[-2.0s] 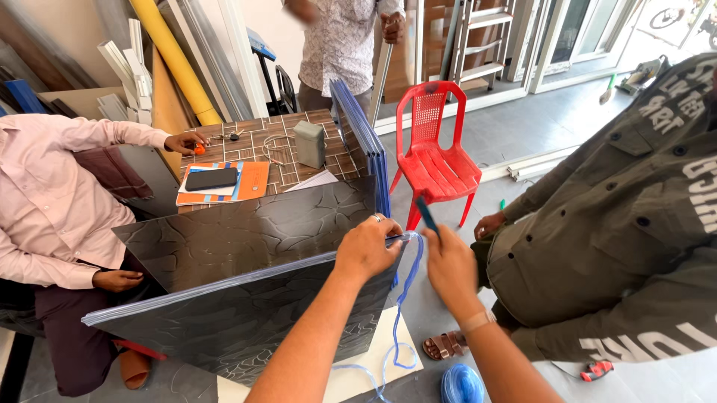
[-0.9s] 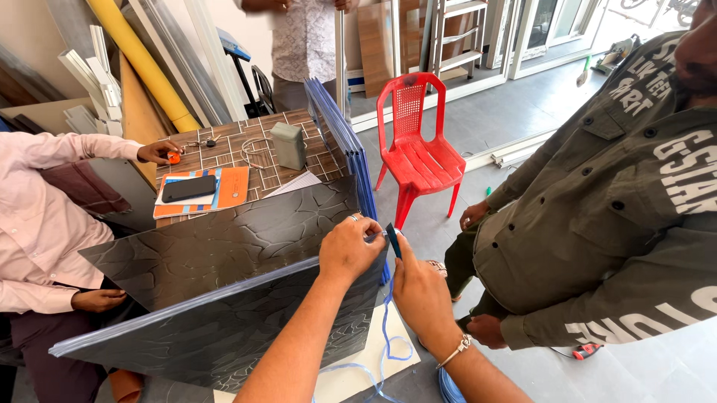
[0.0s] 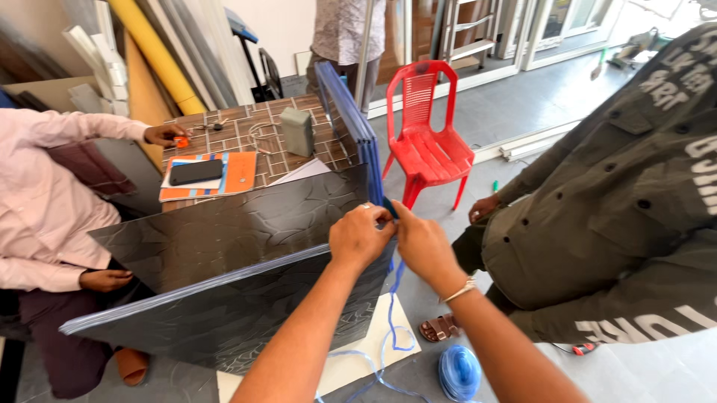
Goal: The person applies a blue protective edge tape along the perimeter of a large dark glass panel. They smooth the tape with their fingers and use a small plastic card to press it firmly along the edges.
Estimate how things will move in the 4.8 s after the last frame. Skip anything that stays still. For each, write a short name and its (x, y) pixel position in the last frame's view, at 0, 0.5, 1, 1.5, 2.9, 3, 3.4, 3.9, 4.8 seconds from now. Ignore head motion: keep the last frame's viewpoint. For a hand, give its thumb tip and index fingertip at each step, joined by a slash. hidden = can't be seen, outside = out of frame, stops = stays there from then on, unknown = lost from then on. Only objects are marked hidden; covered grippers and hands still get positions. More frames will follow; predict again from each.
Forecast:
blue edge tape strip: (398, 274) (400, 263) (396, 264) (402, 259) (414, 254) (409, 255) (403, 256) (402, 265) (396, 266)
small dark blue card: (390, 208) (407, 222) (396, 212) (401, 215) (407, 211) (407, 207) (406, 215) (396, 212) (396, 214)
right hand: (403, 228)/(397, 204) (412, 232)/(403, 212) (408, 221)/(399, 211) (412, 221)/(404, 218) (419, 220)/(410, 211) (421, 218)/(413, 200) (419, 223)/(411, 210) (410, 224)/(405, 211) (406, 225)/(402, 211)

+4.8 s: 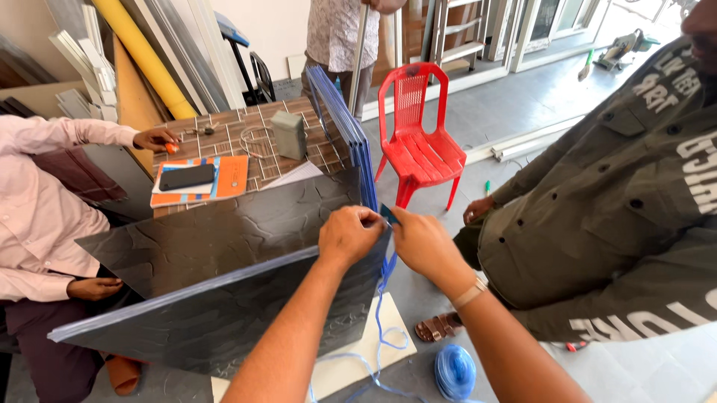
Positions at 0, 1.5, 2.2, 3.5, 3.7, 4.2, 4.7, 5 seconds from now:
dark patterned glass panel: (244, 319) (264, 306) (268, 305) (273, 308) (277, 306) (275, 313) (287, 318) (289, 319)
blue edge tape strip: (389, 266) (441, 267) (399, 263) (379, 287) (378, 288) (383, 288) (385, 297) (389, 295)
small dark blue card: (388, 214) (423, 231) (408, 246) (394, 256) (401, 254) (396, 267) (397, 277) (402, 277)
left hand: (384, 223)/(379, 220) (381, 252)/(372, 208) (372, 239)/(362, 203) (233, 296)/(221, 270) (223, 302)/(210, 285) (233, 309)/(218, 294) (244, 316)/(220, 305) (251, 316)/(228, 307)
right hand: (398, 225)/(394, 211) (430, 227)/(412, 211) (402, 242)/(399, 224) (382, 252)/(383, 248) (388, 250)/(391, 243) (381, 270)/(386, 265) (380, 275)/(383, 271) (386, 273)/(389, 269)

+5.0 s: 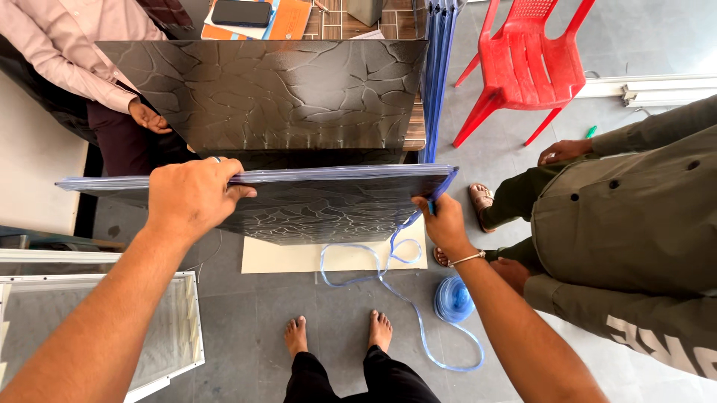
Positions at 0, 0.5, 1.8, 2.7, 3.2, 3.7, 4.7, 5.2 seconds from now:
dark patterned glass panel: (297, 207) (339, 217) (400, 197) (240, 229) (272, 213) (266, 196) (250, 231) (259, 235)
blue edge tape strip: (410, 219) (443, 237) (496, 204) (238, 199) (157, 210) (121, 197) (197, 234) (228, 240)
small dark blue card: (431, 206) (490, 199) (549, 154) (266, 229) (175, 230) (138, 215) (147, 212) (194, 208)
left hand: (256, 191)/(236, 174) (299, 200)/(274, 187) (342, 198)/(317, 194) (170, 234)/(154, 218) (149, 217)/(138, 212) (135, 204)/(121, 193) (142, 220)/(123, 196) (136, 221)/(125, 204)
right hand: (415, 196)/(420, 193) (468, 193)/(473, 191) (522, 152)/(532, 149) (280, 221)/(271, 207) (189, 213)/(190, 209) (155, 199)/(156, 198) (165, 202)/(167, 201) (182, 227)/(188, 232)

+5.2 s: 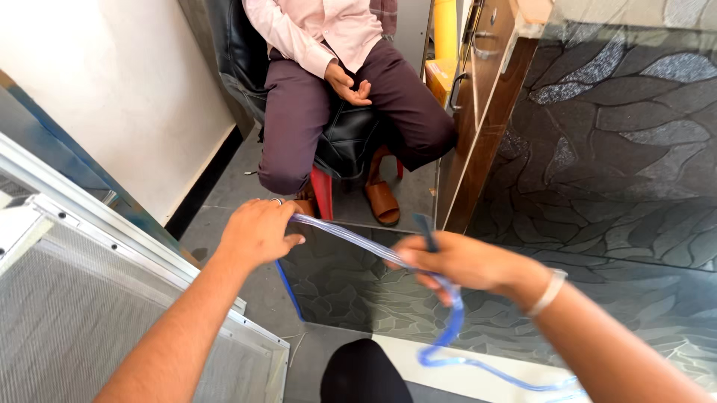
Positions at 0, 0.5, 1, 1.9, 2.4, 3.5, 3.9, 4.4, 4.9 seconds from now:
dark patterned glass panel: (482, 308) (487, 292) (491, 289) (488, 271) (496, 278) (512, 286) (516, 295) (518, 312) (509, 300)
blue edge tape strip: (448, 302) (529, 259) (528, 272) (505, 204) (500, 210) (564, 237) (578, 220) (575, 251) (649, 281)
small dark blue card: (426, 232) (503, 177) (505, 200) (566, 209) (570, 215) (666, 204) (685, 184) (672, 240) outside
left hand: (300, 240)/(295, 213) (309, 243)/(312, 205) (338, 245)/(333, 210) (351, 227)/(352, 195) (339, 233)/(345, 197) (384, 235)/(374, 182) (372, 241)/(366, 204) (408, 252)/(403, 217) (408, 249)/(402, 221)
right hand: (404, 256)/(393, 270) (475, 210)/(447, 212) (467, 222)/(449, 222) (531, 211)/(521, 201) (532, 211)/(523, 205) (613, 237)/(578, 232) (637, 205)/(606, 215) (622, 252)/(589, 246) outside/(685, 287)

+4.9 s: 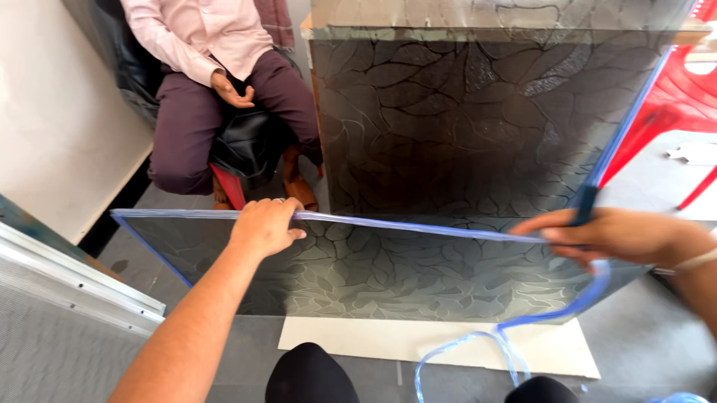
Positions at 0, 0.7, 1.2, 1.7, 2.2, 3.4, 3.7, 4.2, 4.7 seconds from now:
dark patterned glass panel: (398, 272) (400, 269) (403, 268) (409, 272) (431, 272) (400, 266) (383, 259) (402, 250) (422, 256)
blue edge tape strip: (493, 236) (535, 209) (553, 190) (553, 192) (546, 194) (532, 217) (526, 211) (527, 205) (630, 215)
small dark blue card: (585, 205) (628, 185) (646, 165) (629, 167) (618, 170) (591, 221) (575, 210) (561, 208) outside
left hand: (303, 236)/(296, 212) (330, 231)/(323, 203) (356, 226)/(345, 199) (390, 230)/(381, 204) (428, 231)/(422, 202) (493, 237)/(494, 192) (478, 231)/(477, 195) (495, 221)/(494, 185) (492, 230)/(478, 212)
right hand: (552, 238)/(526, 238) (583, 197)/(564, 202) (600, 181)/(574, 183) (594, 183)/(568, 185) (587, 186)/(564, 188) (564, 214)/(548, 209) (555, 212)/(543, 209) (548, 208)/(537, 203) (687, 202)/(666, 212)

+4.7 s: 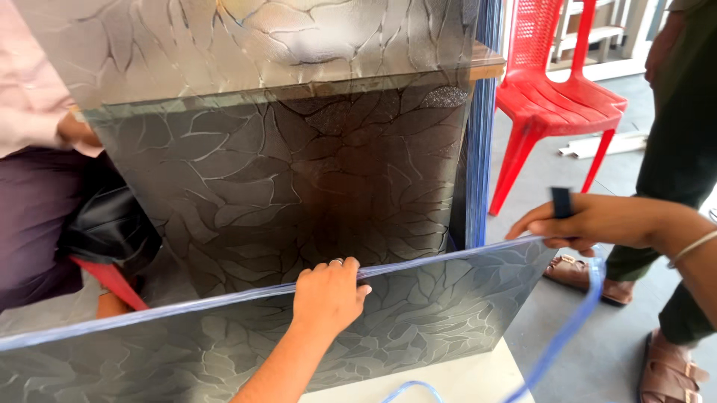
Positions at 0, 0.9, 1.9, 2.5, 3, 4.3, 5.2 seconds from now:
dark patterned glass panel: (291, 341) (290, 360) (272, 348) (284, 344) (281, 347) (308, 343) (309, 343)
blue edge tape strip: (482, 250) (491, 229) (495, 227) (422, 315) (449, 250) (494, 232) (515, 235)
small dark blue card: (561, 204) (566, 210) (583, 205) (439, 267) (498, 239) (547, 221) (585, 208)
left hand: (365, 290)/(349, 274) (376, 294)/(360, 268) (399, 281)/(387, 236) (401, 279)/(393, 231) (400, 285)/(382, 256) (436, 280)/(426, 244) (466, 277)/(445, 258)
right hand: (521, 229)/(512, 239) (538, 223)/(522, 220) (548, 223)/(532, 227) (419, 268)/(409, 273) (478, 247)/(468, 241) (528, 225)/(511, 219) (555, 227)/(537, 227)

